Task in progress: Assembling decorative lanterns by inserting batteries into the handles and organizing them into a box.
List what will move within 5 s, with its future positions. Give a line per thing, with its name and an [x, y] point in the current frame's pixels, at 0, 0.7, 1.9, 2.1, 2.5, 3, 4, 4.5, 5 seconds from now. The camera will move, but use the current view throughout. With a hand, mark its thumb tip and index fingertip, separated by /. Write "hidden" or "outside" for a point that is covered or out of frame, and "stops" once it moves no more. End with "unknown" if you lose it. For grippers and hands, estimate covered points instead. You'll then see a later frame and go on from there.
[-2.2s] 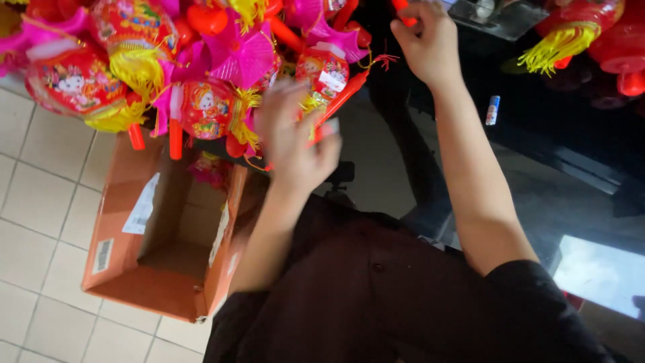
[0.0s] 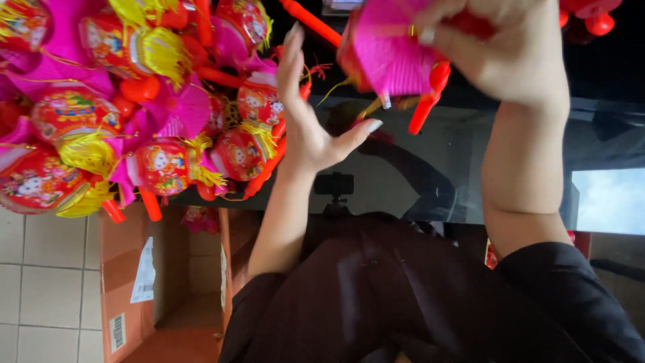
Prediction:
red lantern with pink roof and yellow tassel: [388, 48] [412, 179] [452, 117] [439, 130] [420, 149] [406, 123] [364, 89] [372, 101] [380, 104]
red tube lantern handle: [423, 109] [443, 228] [440, 164] [437, 163] [429, 161] [420, 158] [396, 114] [409, 136] [424, 158]
left hand: [374, 122]/[303, 53] [387, 203]/[407, 148] [381, 148]/[392, 134] [366, 140]/[357, 96] [384, 140]/[395, 118] [398, 180]/[391, 94] [374, 118]/[359, 79] [367, 138]/[357, 83] [366, 140]/[368, 82]
right hand: [430, 36]/[425, 41] [439, 76]/[419, 62] [478, 118]/[502, 94] [470, 152]/[475, 108] [443, 158]/[443, 112] [426, 125]/[436, 94] [395, 140]/[393, 130] [424, 120]/[425, 92] [442, 105]/[441, 106]

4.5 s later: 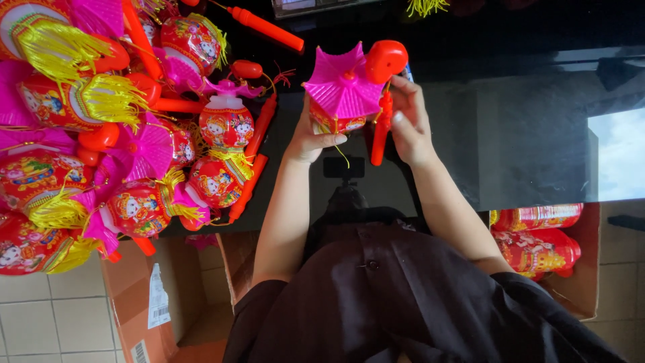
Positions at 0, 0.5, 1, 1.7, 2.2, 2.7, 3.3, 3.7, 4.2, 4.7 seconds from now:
red lantern with pink roof and yellow tassel: [341, 99] [349, 100] [352, 103] [339, 99] [353, 101] [369, 91] [377, 82] [385, 80] [381, 95] [382, 88]
red tube lantern handle: [381, 133] [401, 154] [407, 153] [400, 147] [395, 120] [404, 123] [405, 123] [408, 123] [398, 144] [398, 141]
left hand: [342, 139]/[322, 82] [340, 141]/[333, 79] [339, 143]/[337, 79] [328, 140]/[328, 90] [358, 153]/[357, 99] [360, 146]/[374, 158] [373, 155]/[382, 128] [367, 161]/[376, 137] [361, 148]/[327, 90] [355, 139]/[362, 142]
right hand: [393, 116]/[392, 83] [410, 95]/[409, 97] [417, 96]/[417, 94] [371, 115]/[368, 104] [362, 139]/[369, 79] [391, 113]/[386, 78] [393, 112]/[393, 76] [401, 106]/[401, 72] [389, 132]/[388, 79] [386, 128]/[391, 85]

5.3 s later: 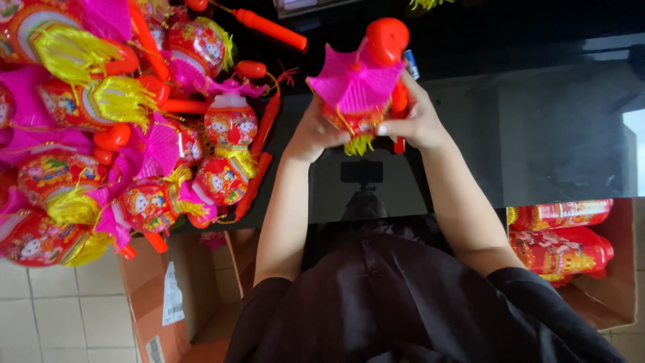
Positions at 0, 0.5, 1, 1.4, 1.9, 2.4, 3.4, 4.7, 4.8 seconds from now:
red lantern with pink roof and yellow tassel: [356, 98] [342, 92] [323, 94] [322, 95] [315, 86] [342, 74] [345, 72] [294, 110] [296, 111]
red tube lantern handle: [399, 119] [398, 103] [406, 84] [402, 88] [399, 85] [388, 87] [396, 80] [388, 88] [385, 89]
left hand: [352, 134]/[346, 75] [320, 104]/[346, 81] [302, 99]/[325, 91] [304, 100]/[322, 87] [298, 95]/[320, 81] [337, 106]/[342, 65] [369, 122]/[339, 73] [325, 130]/[277, 100] [325, 130]/[276, 102]
right hand: [378, 129]/[375, 70] [385, 80]/[371, 55] [409, 62]/[385, 52] [402, 71]/[383, 57] [401, 68]/[377, 56] [364, 118]/[371, 61] [370, 107]/[383, 52] [389, 74]/[372, 77] [385, 75]/[370, 80]

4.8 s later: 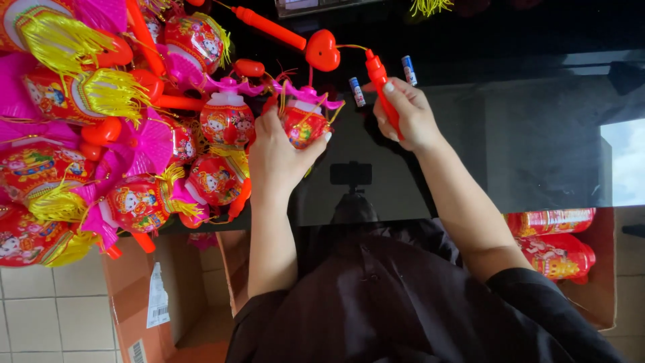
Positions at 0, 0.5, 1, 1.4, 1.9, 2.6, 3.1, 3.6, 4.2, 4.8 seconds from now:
red lantern with pink roof and yellow tassel: [302, 120] [282, 106] stops
red tube lantern handle: [386, 99] [382, 95] [385, 103] [381, 105] [376, 90] [377, 85] [377, 85] [373, 87] [369, 68] [368, 82]
blue and white battery: [357, 92] [357, 92] [357, 92] [357, 92] [357, 92] [357, 92] [357, 92] [357, 92] [357, 92] [396, 65]
left hand: [325, 138]/[277, 108] [392, 114]/[371, 106] [375, 77]/[389, 64] [372, 81]/[383, 68] [346, 71]/[355, 57] [337, 69]/[348, 56] [333, 67]/[345, 54] [333, 67]/[345, 55] [340, 64]/[362, 63] [352, 69]/[357, 83]
right hand: [387, 85]/[371, 89] [386, 86]/[376, 107] [384, 86]/[377, 110] [384, 89]/[375, 113] [376, 102]/[387, 87] [397, 100]/[400, 106] [396, 99]/[405, 102] [389, 103]/[401, 105] [377, 99]/[374, 97] [389, 78]/[404, 70]

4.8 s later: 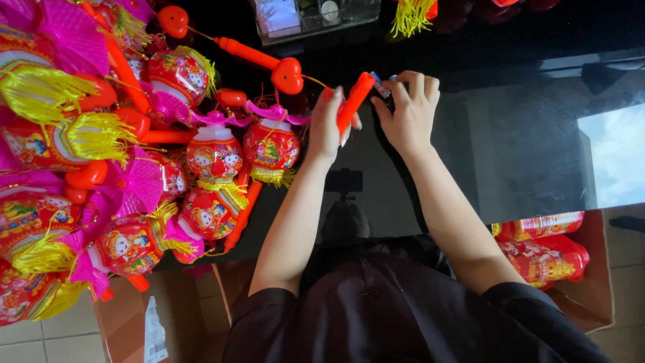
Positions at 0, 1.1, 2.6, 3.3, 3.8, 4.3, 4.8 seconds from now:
red tube lantern handle: [354, 102] [360, 109] [359, 110] [372, 116] [356, 99] [399, 92] [371, 117]
blue and white battery: [380, 86] [393, 117] [381, 92] [394, 103] hidden hidden hidden
blue and white battery: hidden [391, 90] [397, 78] [413, 92] [370, 71] [417, 57] hidden
left hand: [337, 90]/[342, 103] [349, 95]/[351, 109] [349, 99]/[348, 108] [359, 104]/[353, 115] [333, 93]/[347, 106] [351, 90]/[358, 85] [343, 89]/[346, 81]
right hand: [374, 97]/[387, 89] [397, 99]/[398, 98] [395, 83]/[401, 66] [396, 93]/[407, 75] [350, 108]/[367, 73] [396, 95]/[384, 85] [369, 122]/[372, 109]

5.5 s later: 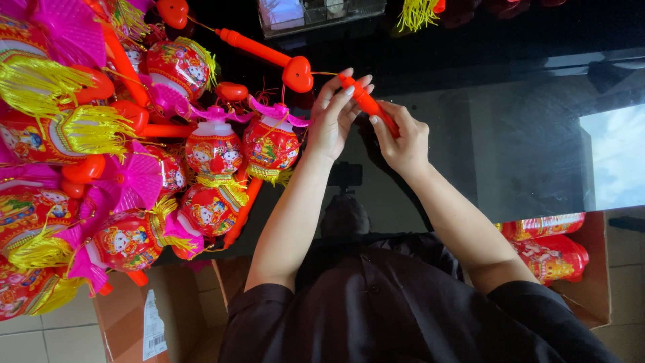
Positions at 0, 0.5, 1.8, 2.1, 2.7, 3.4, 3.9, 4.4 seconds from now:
red tube lantern handle: [376, 111] [376, 112] [377, 128] [374, 117] [374, 117] [383, 128] stops
left hand: [352, 88]/[351, 72] [353, 90]/[352, 77] [360, 95]/[364, 77] [358, 95]/[361, 78] [362, 100]/[366, 82] [363, 101]/[365, 84] [366, 100]/[371, 85] [370, 102]/[376, 86]
right hand: [374, 117]/[380, 104] [369, 120]/[383, 111] [374, 115]/[365, 124] [371, 121]/[376, 114] [369, 123]/[371, 115] [385, 112]/[373, 121] [386, 107]/[367, 122] [385, 113]/[375, 134]

